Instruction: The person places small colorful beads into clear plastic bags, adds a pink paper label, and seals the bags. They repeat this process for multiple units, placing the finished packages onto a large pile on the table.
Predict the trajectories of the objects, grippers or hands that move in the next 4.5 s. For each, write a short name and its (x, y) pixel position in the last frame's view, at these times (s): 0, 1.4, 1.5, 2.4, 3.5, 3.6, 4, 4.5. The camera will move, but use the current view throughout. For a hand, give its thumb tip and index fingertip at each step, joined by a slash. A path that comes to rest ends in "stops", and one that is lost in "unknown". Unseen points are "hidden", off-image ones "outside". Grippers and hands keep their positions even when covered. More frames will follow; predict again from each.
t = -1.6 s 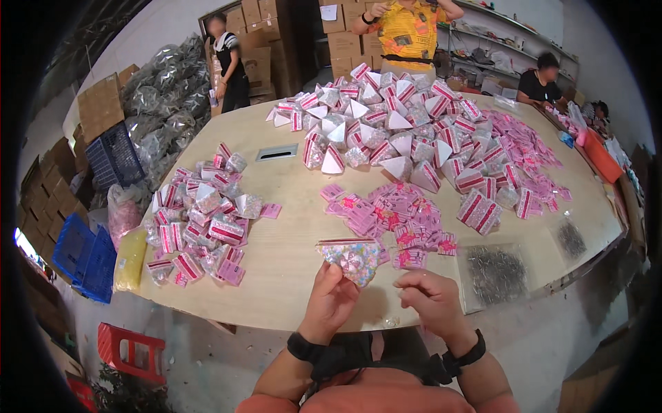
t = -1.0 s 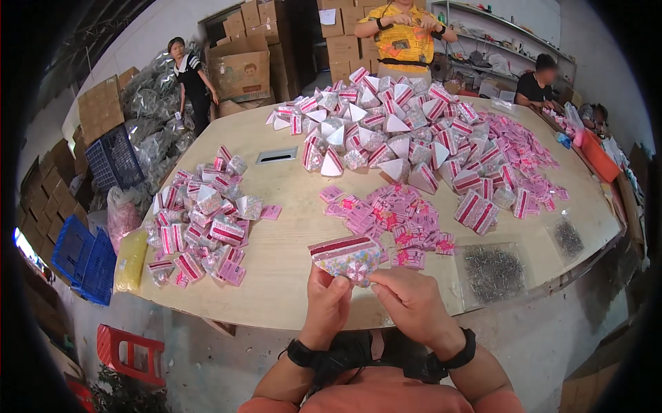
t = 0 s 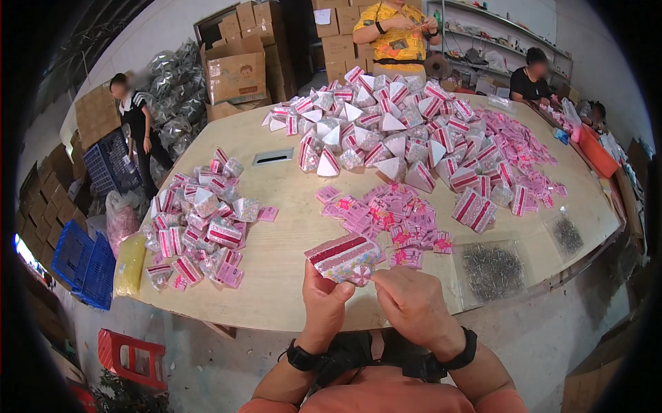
pink paper tag: hidden hidden hidden hidden hidden hidden (413, 322) (427, 329)

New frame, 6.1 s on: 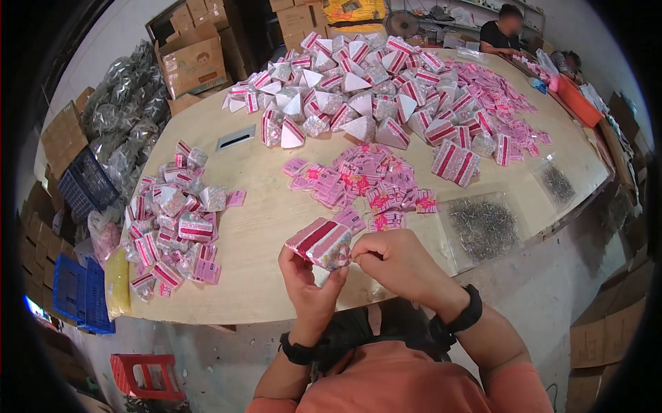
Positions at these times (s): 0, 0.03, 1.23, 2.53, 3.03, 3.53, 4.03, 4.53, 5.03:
left hand: (346, 268)/(299, 233) (346, 268)/(299, 233) (349, 266)/(318, 234) (201, 266)/(173, 247) (195, 248)/(171, 231) (240, 219)/(232, 192) (229, 219)/(221, 202) (311, 256)/(309, 233) (369, 284)/(367, 261)
right hand: (364, 256)/(358, 258) (363, 255)/(358, 257) (358, 253)/(363, 253) (499, 242)/(497, 235) (486, 249)/(484, 237) (479, 241)/(482, 237) (477, 233)/(479, 232) (481, 221)/(480, 218) (482, 215)/(484, 215)

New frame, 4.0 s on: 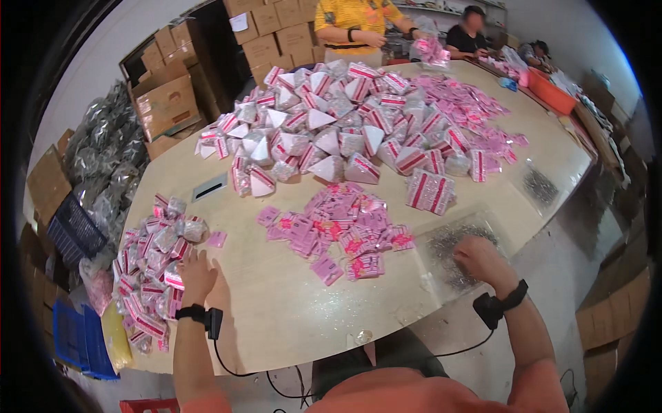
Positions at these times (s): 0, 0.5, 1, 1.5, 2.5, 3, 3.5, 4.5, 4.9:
pink paper tag: hidden hidden hidden hidden (400, 227) (340, 249) (345, 289) (359, 303) (369, 311)
left hand: (213, 270)/(203, 253) (294, 305)/(289, 283) (352, 328)/(348, 306) (360, 331)/(354, 311) (401, 240)/(395, 215) (319, 245)/(338, 240) (335, 285)/(346, 277) (354, 302)/(356, 287) (350, 305)/(345, 295)
right hand: (459, 258)/(461, 256) (461, 246)/(460, 243) (462, 241)/(464, 240) (460, 242)/(463, 242) (467, 247)/(470, 249) (437, 258)/(441, 258) (380, 283)/(384, 280) (364, 290)/(364, 287) (368, 280)/(365, 279)

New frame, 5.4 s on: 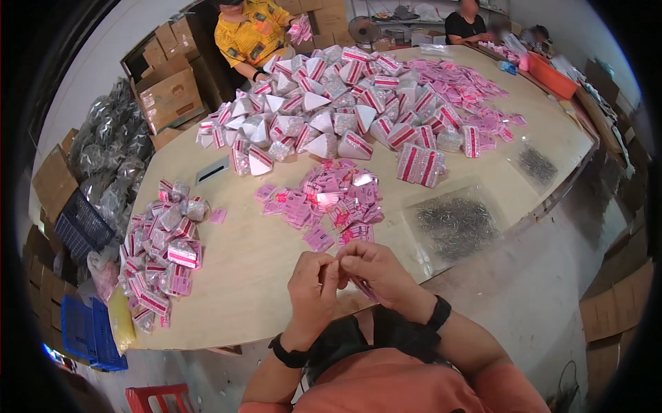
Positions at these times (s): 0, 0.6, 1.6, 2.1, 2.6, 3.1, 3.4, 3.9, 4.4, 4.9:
wrapped cake-slice toy: (412, 163) (412, 163) (412, 163) (412, 163) (407, 167) (392, 152) (313, 208) (311, 281) (319, 278) (288, 270)
pink paper tag: (364, 289) (382, 300) (391, 304) (394, 306) (397, 315) (400, 312) (400, 309) (365, 309) (360, 308) (369, 298)
left hand: (334, 264)/(331, 265) (347, 280)/(349, 251) (336, 261)/(338, 274) (354, 223)/(352, 226) (411, 172)/(398, 148) (388, 151)/(372, 138) (289, 201)/(310, 189) (296, 262)/(322, 256) (309, 270)/(310, 262) (295, 267)/(275, 255)
right hand: (345, 256)/(342, 263) (346, 267)/(350, 279) (345, 274)/(342, 267) (363, 273)/(359, 272) (361, 292)/(355, 290) (366, 291)/(361, 291) (372, 287)/(366, 286) (347, 269)/(343, 269) (344, 262)/(339, 265) (346, 255)/(337, 251)

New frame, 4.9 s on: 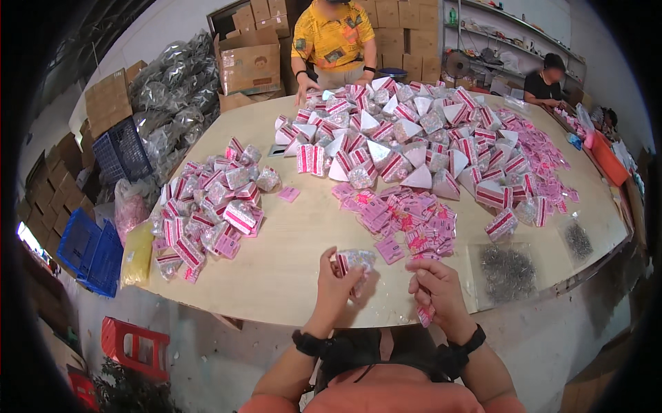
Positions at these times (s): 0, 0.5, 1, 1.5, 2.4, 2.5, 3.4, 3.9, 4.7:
wrapped cake-slice toy: (354, 269) (335, 262) (335, 262) (335, 262) (345, 264) (346, 264) (361, 278) (362, 281) (369, 282)
pink paper tag: (425, 315) (419, 327) (419, 332) hidden hidden hidden hidden hidden hidden
left hand: (359, 268)/(339, 251) (403, 312)/(395, 271) (387, 312)/(387, 303) (379, 304)/(378, 313) (354, 273)/(327, 242) (356, 274)/(328, 242) (374, 298)/(337, 254) (376, 301)/(336, 257) (382, 300)/(345, 262)
right hand: (419, 271)/(410, 265) (403, 288)/(403, 286) (396, 303)/(395, 302) (388, 316)/(387, 310) (408, 294)/(409, 286) (408, 294)/(409, 286) (394, 305)/(391, 297) (395, 308)/(393, 301) (398, 303)/(399, 299)

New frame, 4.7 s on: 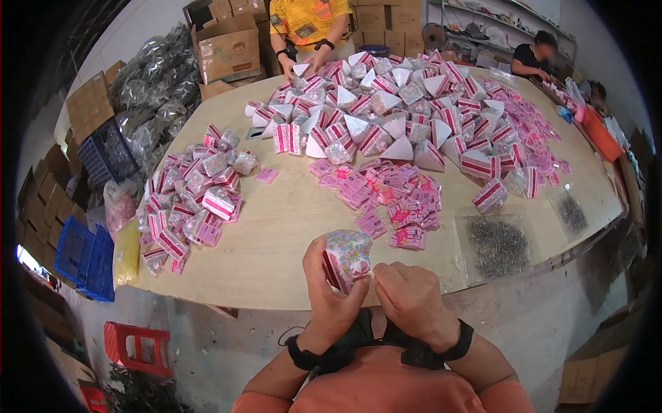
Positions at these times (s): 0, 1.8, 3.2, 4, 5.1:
wrapped cake-slice toy: (346, 260) (250, 229) hidden hidden hidden
left hand: (365, 279)/(323, 240) (259, 232)/(240, 217) (306, 182)/(278, 158) (293, 145)/(273, 139) (286, 129)/(284, 130)
right hand: (381, 281)/(381, 278) (394, 274)/(389, 258) (479, 256)/(478, 254) stops

